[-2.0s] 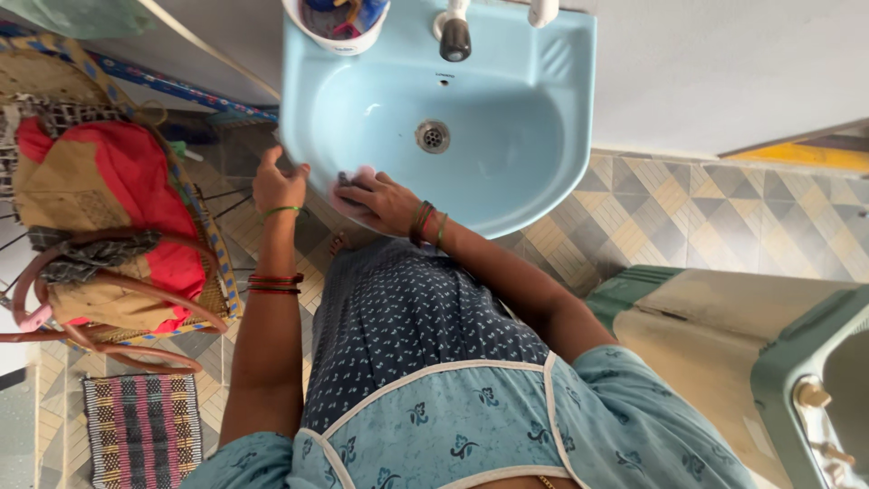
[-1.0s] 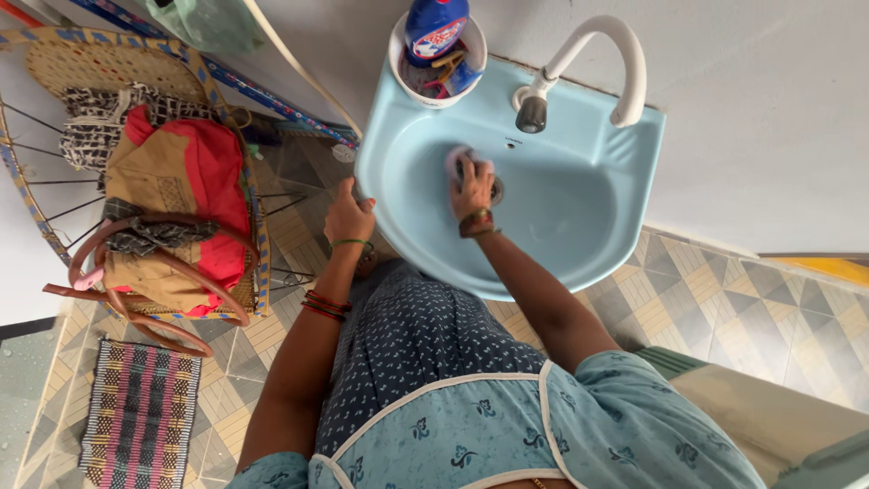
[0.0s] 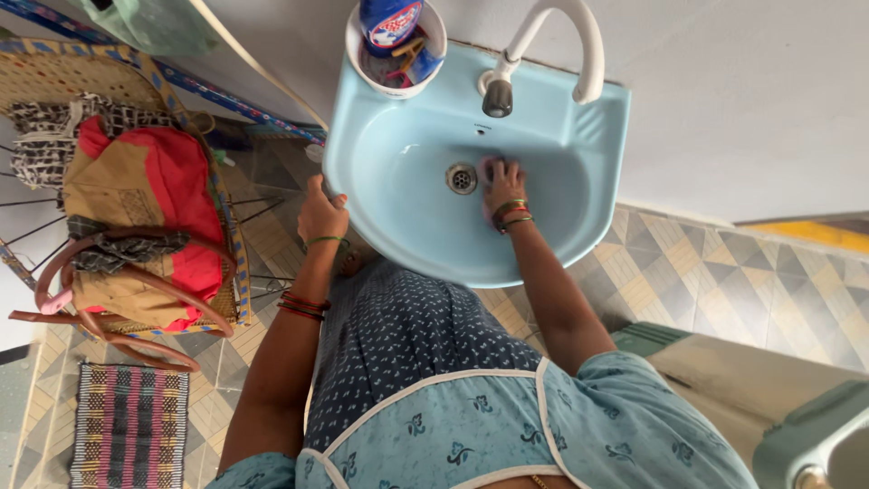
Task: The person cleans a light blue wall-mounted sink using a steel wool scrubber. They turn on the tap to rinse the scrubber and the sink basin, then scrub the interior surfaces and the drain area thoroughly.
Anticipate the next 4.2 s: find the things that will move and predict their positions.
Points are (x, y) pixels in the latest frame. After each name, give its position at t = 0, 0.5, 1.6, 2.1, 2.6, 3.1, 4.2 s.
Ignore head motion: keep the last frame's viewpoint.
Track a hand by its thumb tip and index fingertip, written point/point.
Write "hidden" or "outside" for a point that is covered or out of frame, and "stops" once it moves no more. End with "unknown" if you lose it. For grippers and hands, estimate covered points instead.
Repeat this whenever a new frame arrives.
pink and dark grey scrubber: (494, 177) (455, 221) (456, 234) (608, 110) (586, 125) (571, 129) (582, 153)
left hand: (344, 198)/(323, 177) (340, 198)/(319, 177) (336, 196)/(314, 173) (343, 201)/(328, 189) (342, 202)/(323, 181) (339, 198)/(316, 176) (400, 208)/(397, 185)
right hand: (486, 188)/(492, 160) (451, 221)/(444, 203) (459, 237)/(455, 230) (580, 123)/(605, 91) (588, 121)/(585, 99) (563, 145)/(568, 116) (570, 158)/(583, 132)

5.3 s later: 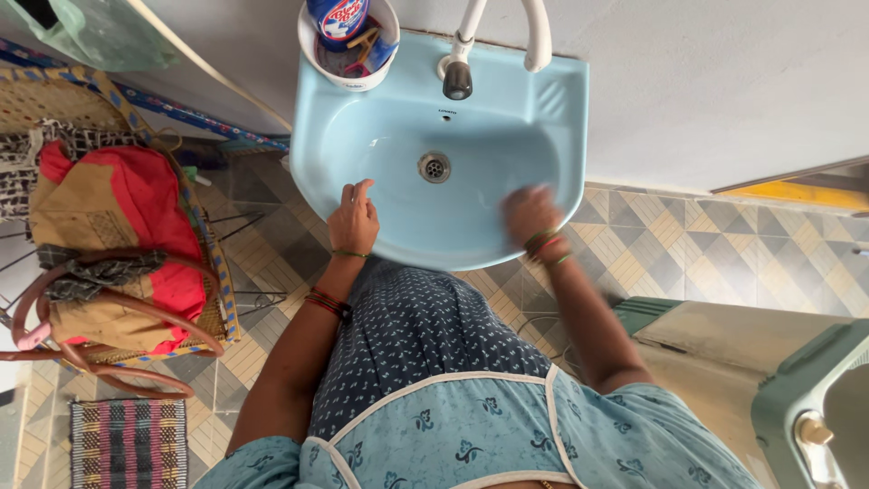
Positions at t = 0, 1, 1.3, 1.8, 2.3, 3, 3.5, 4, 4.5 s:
pink and dark grey scrubber: (523, 206) (581, 86) (500, 89) (500, 136) (500, 177) (481, 172) (498, 165) (483, 173) (417, 166)
left hand: (367, 201)/(369, 182) (368, 201)/(370, 184) (364, 181)/(367, 165) (356, 152)/(360, 139) (364, 154)/(361, 136) (362, 158)/(336, 133) (362, 163)/(349, 133) (362, 161)/(350, 142) (361, 158)/(353, 143)
right hand: (506, 203)/(517, 189) (555, 92)/(568, 72) (493, 83)/(495, 63) unknown

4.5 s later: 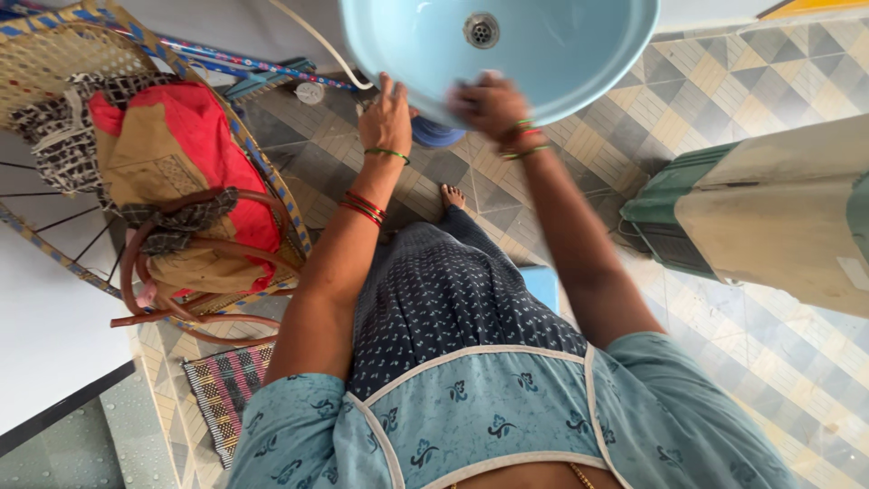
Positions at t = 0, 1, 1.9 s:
pink and dark grey scrubber: (471, 96) (495, 103) (491, 121)
left hand: (410, 102)/(398, 86) (404, 111)/(409, 81) (396, 120)/(402, 89)
right hand: (461, 107)/(463, 95) (490, 115)/(479, 95) (494, 142)/(480, 122)

